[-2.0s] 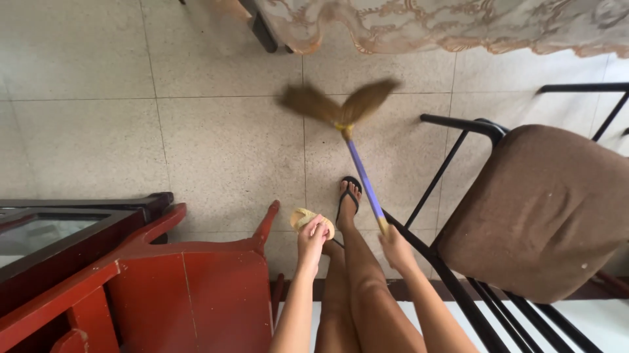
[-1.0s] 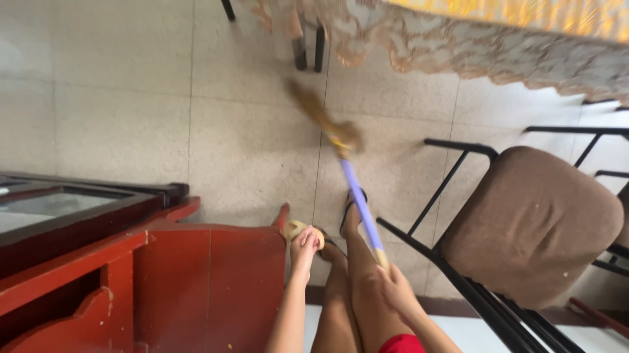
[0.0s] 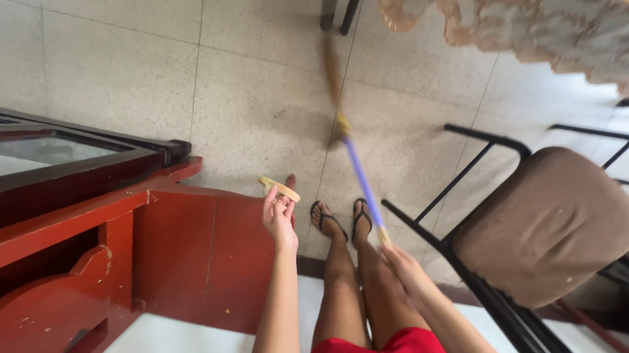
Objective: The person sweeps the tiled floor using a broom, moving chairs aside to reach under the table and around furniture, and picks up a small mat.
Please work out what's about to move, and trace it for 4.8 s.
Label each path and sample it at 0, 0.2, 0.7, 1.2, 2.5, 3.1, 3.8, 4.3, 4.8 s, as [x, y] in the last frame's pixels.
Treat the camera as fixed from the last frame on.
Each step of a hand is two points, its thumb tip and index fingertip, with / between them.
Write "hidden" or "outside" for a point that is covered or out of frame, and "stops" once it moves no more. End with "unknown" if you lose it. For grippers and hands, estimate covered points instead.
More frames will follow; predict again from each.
straw broom with purple handle: [350, 145] [387, 186] [273, 100] [382, 199] [510, 309] [522, 145] [537, 199] [618, 334] outside
small beige sandal: [279, 189] [281, 196] [267, 213] [304, 216] [589, 345] [571, 55] [451, 44] outside outside
black metal chair with brown seat: [541, 227] [541, 227] [541, 227] [541, 227] [533, 262] [543, 118] [624, 113] outside outside
black metal chair with brown seat: [611, 152] [611, 152] [611, 152] [611, 152] [611, 152] [611, 152] [611, 152] [611, 152] outside
left hand: [280, 202]/[276, 188] [283, 210]/[279, 195] [262, 226]/[260, 211] [331, 219]/[331, 205] outside [556, 138]/[570, 140] [487, 95]/[480, 87] outside outside
right hand: [386, 247]/[379, 251] [394, 242]/[389, 248] [305, 168]/[306, 176] [408, 272]/[426, 286] [517, 256]/[525, 266] [542, 114]/[529, 115] [576, 214]/[579, 214] outside outside

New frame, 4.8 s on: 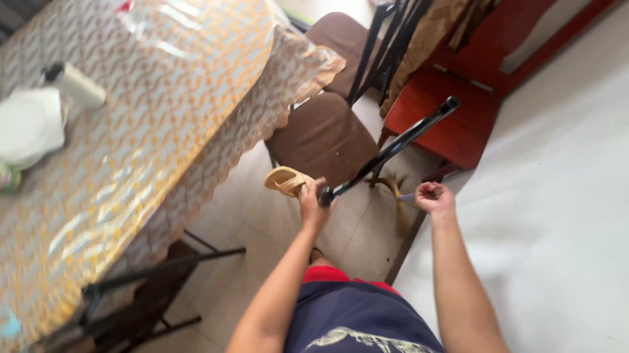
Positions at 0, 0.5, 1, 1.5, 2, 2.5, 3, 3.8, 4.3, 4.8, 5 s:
straw broom with purple handle: [405, 198] [406, 181] [304, 164] [243, 163] [268, 142] [390, 109] [405, 92] [379, 122] [354, 125] [364, 121] [353, 115]
small beige sandal: [289, 181] [281, 179] [166, 253] [124, 281] [208, 222] [330, 41] [349, 21] [281, 129] [249, 131] [252, 140] [255, 151]
black metal chair with brown seat: [329, 145] [316, 154] [237, 187] [197, 198] [185, 198] stops
black metal chair with brown seat: [346, 51] [346, 51] [346, 51] [346, 51] [346, 51] [346, 51] [352, 51] [301, 138] [294, 137] [294, 140] [294, 145]
left hand: [334, 200]/[323, 184] [301, 202]/[299, 199] [205, 245]/[198, 249] [146, 250]/[130, 265] [218, 218]/[215, 217] [380, 51]/[351, 33] [363, 39]/[359, 29] [304, 144]/[299, 144] [275, 148]/[268, 139] [284, 144]/[274, 140] [287, 149]/[279, 150]
right hand: [435, 183]/[437, 188] [434, 122]/[414, 129] [296, 132]/[287, 134] [236, 119]/[225, 137] [304, 130]/[299, 134] [402, 75]/[404, 72] [463, 49]/[447, 45] [378, 95]/[363, 100] [336, 97]/[330, 101] [341, 102]/[336, 109] [341, 106]/[335, 116]

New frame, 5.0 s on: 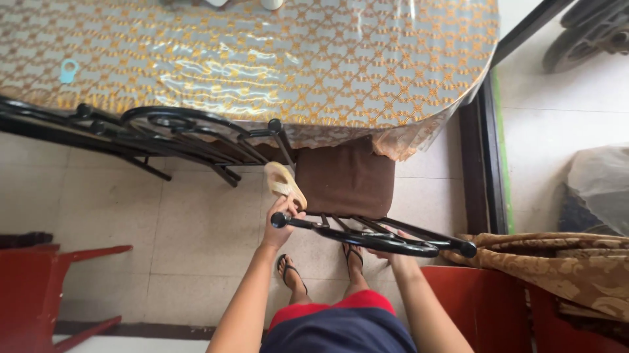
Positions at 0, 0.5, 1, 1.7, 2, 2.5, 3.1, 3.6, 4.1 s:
straw broom with purple handle: [397, 243] [393, 206] [380, 224] [361, 248] [333, 262] [179, 290] [118, 311] [75, 307] [146, 295]
small beige sandal: [285, 185] [289, 183] [289, 167] [228, 221] [197, 303] outside [167, 336] [156, 334] outside
left hand: [304, 214]/[299, 207] [300, 214]/[296, 211] [299, 189]/[290, 196] [255, 236]/[246, 223] [210, 294]/[210, 290] outside [168, 332]/[174, 327] [158, 328]/[164, 324] [158, 352]/[166, 349]
right hand: [399, 226]/[387, 223] [390, 213]/[383, 212] [387, 202]/[376, 201] [356, 241]/[353, 241] [304, 264]/[310, 265] [202, 314]/[204, 319] [134, 293]/[133, 291] [123, 289]/[130, 291] [158, 276]/[157, 278]

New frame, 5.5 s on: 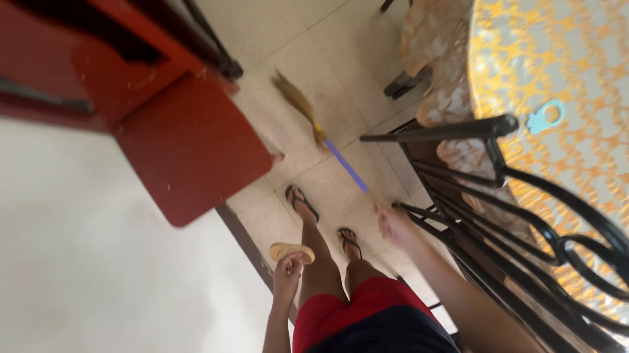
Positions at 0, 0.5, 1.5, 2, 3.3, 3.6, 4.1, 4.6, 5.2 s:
straw broom with purple handle: [329, 145] [341, 101] [295, 35] [251, 53] [290, 68] outside outside [256, 44] outside
small beige sandal: [292, 253] [261, 141] [228, 137] [257, 124] [248, 121] [249, 125] [214, 120] [79, 136] outside
red wooden chair: [157, 108] [157, 108] [157, 108] [157, 108] [157, 108] [157, 108] [157, 108] [157, 108] [112, 85]
left hand: [301, 260]/[301, 255] [268, 152]/[271, 151] [239, 144]/[240, 140] [266, 131]/[266, 126] [258, 124]/[258, 121] [258, 128]/[257, 126] [216, 118]/[217, 117] [70, 104]/[69, 125] outside
right hand: [380, 206]/[376, 212] [325, 95]/[325, 98] [297, 45]/[299, 50] [327, 83]/[325, 92] [339, 66]/[341, 73] [332, 7]/[333, 14] outside/[310, 1] outside outside/[154, 7]

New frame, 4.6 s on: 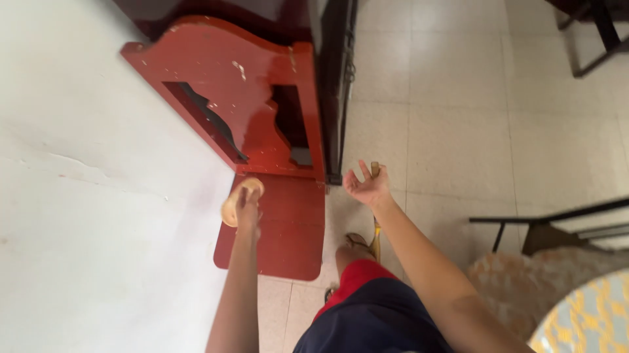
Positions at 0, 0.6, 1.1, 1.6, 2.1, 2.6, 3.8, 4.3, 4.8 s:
straw broom with purple handle: [377, 227] [362, 142] [342, 187] [323, 230] [256, 308] [278, 310] [281, 214] [292, 208] [299, 211]
small beige sandal: [242, 201] [210, 136] [224, 144] [190, 293] outside [332, 351] [302, 287] [286, 268] [288, 281]
red wooden chair: [267, 157] [264, 148] [274, 163] [252, 287] outside [268, 335] stops
left hand: [257, 188]/[241, 188] [236, 122]/[220, 127] [245, 133]/[248, 136] [205, 277]/[217, 272] outside [326, 332]/[329, 333] [316, 271]/[313, 273] [302, 259]/[300, 259] [302, 272]/[302, 272]
right hand: [376, 164]/[360, 162] [337, 138]/[333, 153] [331, 150]/[317, 170] [308, 241]/[299, 250] [284, 340]/[290, 342] [305, 281]/[303, 280] [323, 226]/[321, 228] [324, 222]/[326, 223] [333, 239]/[334, 242]

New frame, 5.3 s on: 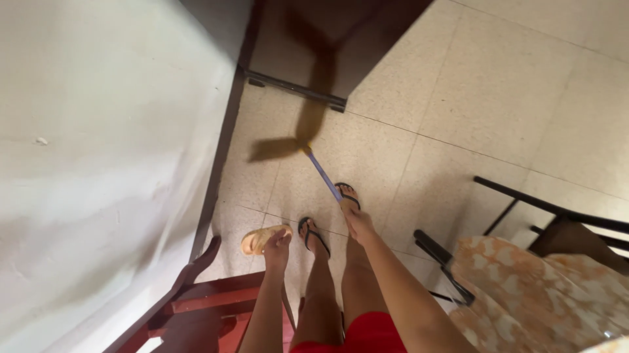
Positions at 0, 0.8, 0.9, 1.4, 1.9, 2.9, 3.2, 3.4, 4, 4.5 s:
straw broom with purple handle: [312, 157] [308, 203] [338, 188] [325, 199] [460, 139] [487, 130] [441, 175] [371, 223] [278, 261] [265, 275]
small beige sandal: [265, 239] [264, 257] [270, 255] [291, 231] [309, 223] [312, 218] [291, 229] [276, 246] [245, 290] [295, 327]
left hand: [288, 234]/[285, 229] [288, 258]/[281, 247] [294, 253]/[288, 243] [311, 237]/[308, 226] [329, 227]/[326, 219] [334, 220]/[331, 210] [318, 228]/[315, 217] [302, 240]/[296, 224] [275, 277]/[266, 260] [304, 336]/[309, 331]
right hand: [344, 206]/[343, 212] [360, 225]/[360, 219] [388, 220]/[386, 220] [374, 251]/[374, 258] [483, 185]/[483, 187] [480, 199]/[485, 195] [427, 238]/[428, 245] [387, 245]/[387, 259] [303, 264]/[308, 274] [270, 281]/[278, 284]

